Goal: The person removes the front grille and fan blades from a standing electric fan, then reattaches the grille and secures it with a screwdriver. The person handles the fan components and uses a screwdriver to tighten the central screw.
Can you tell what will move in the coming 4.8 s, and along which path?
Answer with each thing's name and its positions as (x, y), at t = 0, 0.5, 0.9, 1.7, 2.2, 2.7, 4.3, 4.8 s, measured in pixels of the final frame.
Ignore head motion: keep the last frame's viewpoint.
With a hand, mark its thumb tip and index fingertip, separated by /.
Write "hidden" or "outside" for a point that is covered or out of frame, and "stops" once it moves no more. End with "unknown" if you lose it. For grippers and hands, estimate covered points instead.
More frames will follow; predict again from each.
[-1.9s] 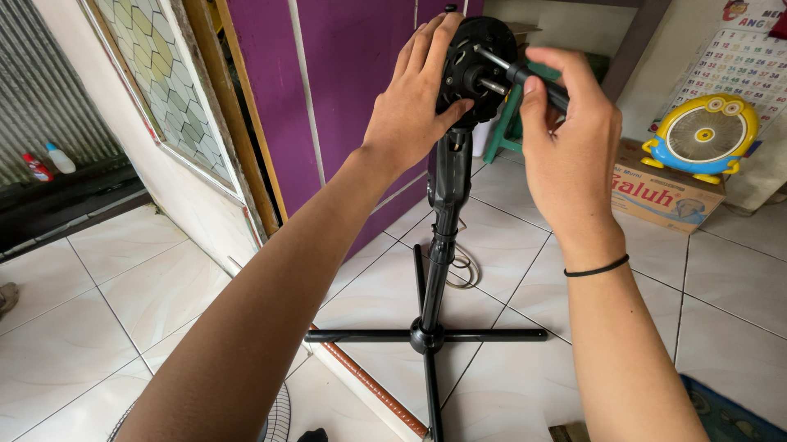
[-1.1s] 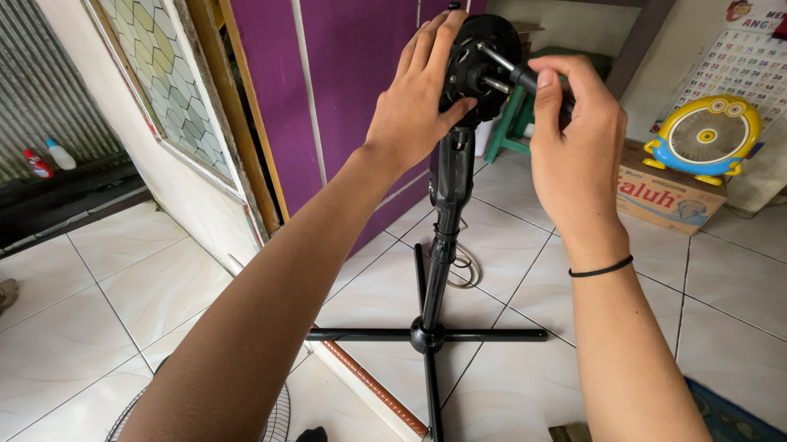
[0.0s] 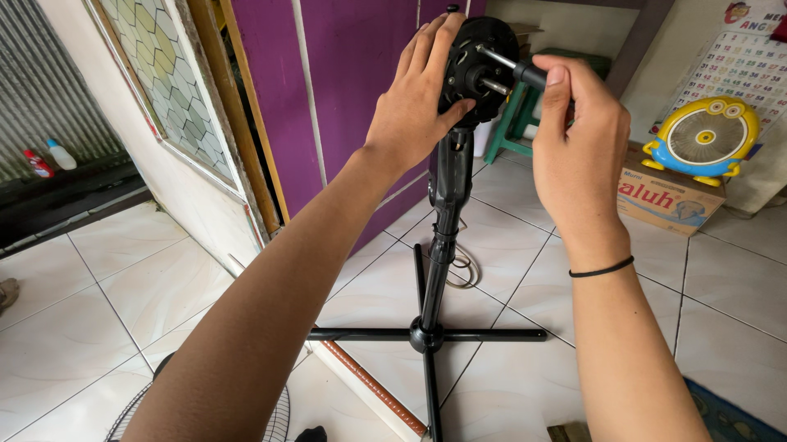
black-handled screwdriver: (529, 74) (527, 73) (529, 67) (535, 52) (523, 56) (526, 44) stops
right hand: (552, 74)/(541, 61) (543, 79)/(541, 60) (543, 62)/(549, 68) (526, 64)/(550, 48) (533, 61)/(568, 79) (518, 56)/(547, 41) (544, 37)/(560, 50) unknown

